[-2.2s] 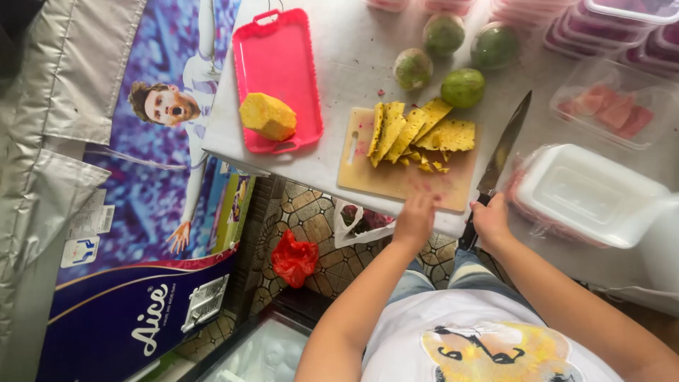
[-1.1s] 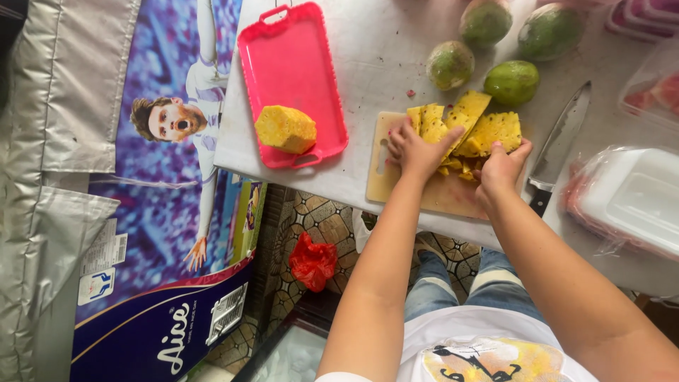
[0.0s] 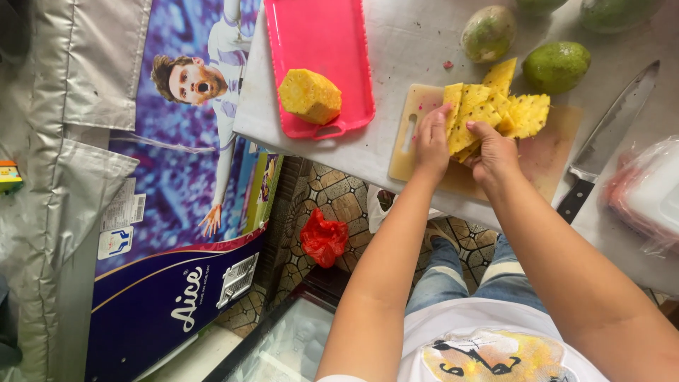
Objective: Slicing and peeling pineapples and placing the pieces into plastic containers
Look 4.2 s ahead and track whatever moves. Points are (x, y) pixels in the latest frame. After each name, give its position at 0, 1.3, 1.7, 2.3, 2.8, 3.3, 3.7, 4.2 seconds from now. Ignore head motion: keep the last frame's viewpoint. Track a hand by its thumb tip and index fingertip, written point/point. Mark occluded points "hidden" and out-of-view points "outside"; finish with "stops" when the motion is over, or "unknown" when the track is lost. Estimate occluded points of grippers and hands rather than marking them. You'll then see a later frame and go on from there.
bunch of pineapple peel slices: (486, 112) (425, 246) (438, 212) (407, 199) stops
white plastic waste bag: (382, 208) (382, 208) (382, 208) (382, 192) (398, 205) (400, 202) (399, 206) (392, 200)
small pineapple scraps: (481, 150) (481, 150) (481, 150) (481, 150) (481, 150) (493, 160) (490, 199) hidden
left hand: (438, 112)/(448, 103) (410, 261)/(399, 261) (420, 214)/(418, 214) (389, 211)/(379, 197) (394, 228)/(387, 213) (405, 225)/(400, 216) (398, 221)/(393, 210) (388, 218)/(383, 206)
right hand: (465, 120)/(480, 119) (423, 259)/(421, 257) (426, 215)/(432, 219) (412, 206)/(419, 197) (492, 138)/(503, 121) (483, 142)/(492, 151) (465, 182)/(491, 206) (393, 211)/(389, 207)

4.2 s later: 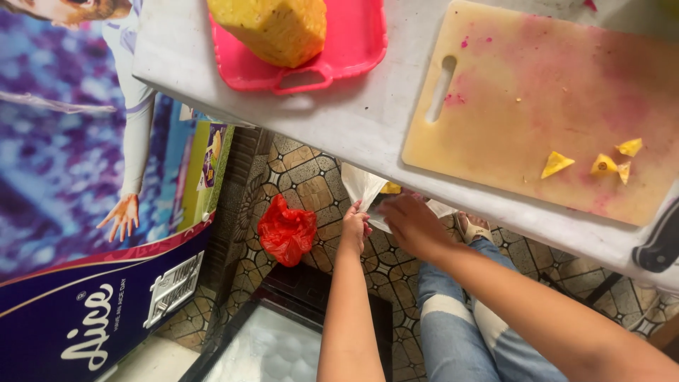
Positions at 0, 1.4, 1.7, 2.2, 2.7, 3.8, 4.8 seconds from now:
white plastic waste bag: (380, 199) (392, 209) (391, 209) stops
small pineapple scraps: (599, 162) (599, 203) (597, 204) (602, 216) (600, 210) (629, 201) hidden
right hand: (384, 218)/(377, 211) (560, 214)/(550, 201) (547, 219)/(548, 201) (556, 213)/(547, 206) (581, 193)/(576, 196) (599, 216)/(598, 196) (421, 258)/(414, 251)

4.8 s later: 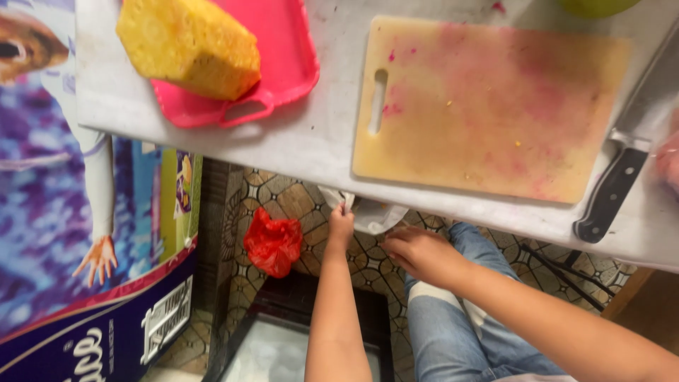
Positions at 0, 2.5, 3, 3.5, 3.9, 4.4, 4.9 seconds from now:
white plastic waste bag: (364, 210) (418, 299) stops
unpeeled pineapple: hidden hidden (598, 211) (459, 132) (476, 142) (482, 156) (470, 142)
leafy pineapple crown: hidden hidden (646, 282) (456, 225) (476, 240) (483, 257) (454, 245)
left hand: (352, 211)/(346, 200) outside (536, 183)/(571, 181) (483, 189)/(459, 174) (488, 195)/(488, 190) (495, 208)/(501, 210) (478, 208)/(438, 165)

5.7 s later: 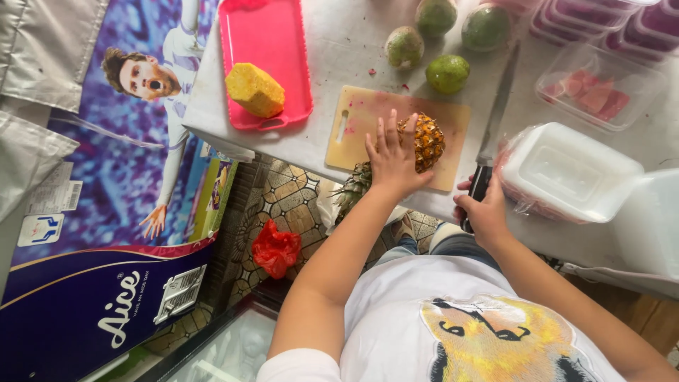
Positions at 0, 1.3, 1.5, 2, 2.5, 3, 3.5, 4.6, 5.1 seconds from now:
black-handled kitchen knife: (490, 138) (444, 145) (436, 136) (434, 122) (430, 128) (430, 136) (424, 140) (445, 149) (405, 179)
unpeeled pineapple: (414, 143) (413, 139) (413, 135) (416, 137) (415, 141) (416, 142) (416, 139) (409, 143) (398, 147)
leafy pineapple crown: (355, 187) (350, 176) (347, 176) (347, 174) (345, 176) (345, 174) (344, 168) hidden (373, 200)
left hand: (426, 177)/(409, 116) (425, 168)/(406, 114) (425, 165)/(404, 112) (427, 169)/(406, 113) (425, 172)/(409, 116) (423, 171)/(409, 116) (419, 171)/(412, 116) (413, 169)/(400, 116) (395, 187)/(370, 169)
right hand: (458, 197)/(471, 179) (464, 189)/(476, 184) (458, 181)/(469, 172) (456, 162)/(463, 159) (449, 166)/(457, 160) (445, 170)/(454, 166) (440, 180)/(447, 175) (462, 192)/(469, 192) (439, 214)/(449, 209)

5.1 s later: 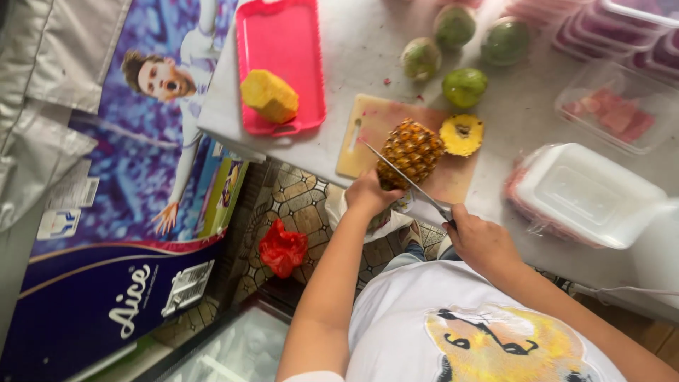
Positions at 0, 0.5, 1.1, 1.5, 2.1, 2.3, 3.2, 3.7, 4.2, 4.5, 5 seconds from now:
black-handled kitchen knife: (416, 188) (422, 192) (408, 177) (397, 171) (401, 173) (402, 177) (413, 184) (399, 169) (405, 178) (399, 165) (412, 177)
unpeeled pineapple: (410, 154) (413, 150) (412, 147) (417, 149) (413, 147) (415, 150) (407, 145) (407, 143) (413, 147) (412, 144) (407, 140)
leafy pineapple crown: (382, 207) (390, 194) (384, 192) (386, 192) (383, 190) (379, 194) (375, 192) (373, 193) (378, 197) (377, 195) (372, 193)
left hand: (405, 195)/(380, 175) (407, 197)/(379, 180) (398, 193)/(382, 178) (403, 194)/(381, 175) (396, 190)/(380, 178) (394, 190)/(378, 179) (394, 187)/(375, 174) (395, 189)/(376, 175) (397, 193)/(378, 177) (398, 187)/(379, 175) (396, 184)/(375, 171)
right hand: (449, 225)/(459, 221) (457, 225)/(464, 222) (444, 214)/(453, 209) (427, 201)/(434, 198) (431, 207)/(439, 203) (435, 213)/(440, 208) (453, 209)/(448, 208) (436, 196)/(434, 197) (436, 201)/(432, 198) (439, 196)/(434, 194) (454, 207)/(449, 206)

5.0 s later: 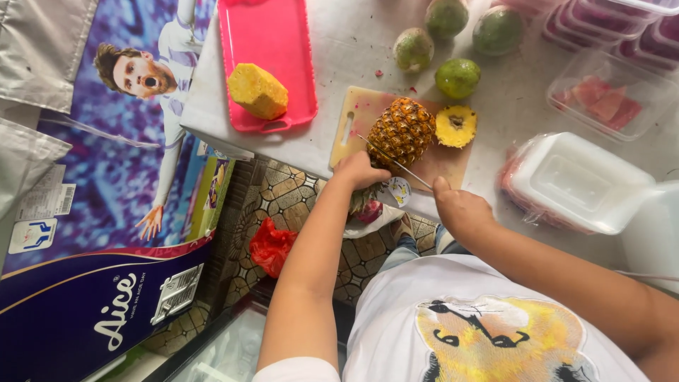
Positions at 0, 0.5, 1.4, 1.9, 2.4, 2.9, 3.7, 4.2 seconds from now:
black-handled kitchen knife: (407, 171) (400, 170) (395, 168) (420, 173) (426, 166) stops
white plastic waste bag: (366, 215) (366, 215) (366, 215) (366, 215) (366, 215) (366, 215) (366, 215) (344, 201)
round pineapple end slice: (455, 126) (455, 126) (455, 126) (455, 126) (454, 126) (456, 159) (424, 248) (434, 246)
leafy pineapple crown: (368, 189) (367, 189) (351, 203) (318, 246) (320, 254) (342, 252) (368, 225) (340, 208)
left hand: (392, 179)/(370, 167) (391, 178)/(370, 170) (371, 203)/(352, 192) (321, 233)/(310, 224) (314, 243)/(323, 240) (336, 237)/(347, 237) (359, 214)/(372, 228) (340, 218)/(334, 238)
right hand: (451, 200)/(446, 199) (438, 194)/(434, 191) (424, 184)/(429, 178) (447, 189)/(449, 174) (437, 145)/(473, 107) (441, 180)/(473, 147) (427, 273)/(433, 236) (435, 269)/(440, 233)

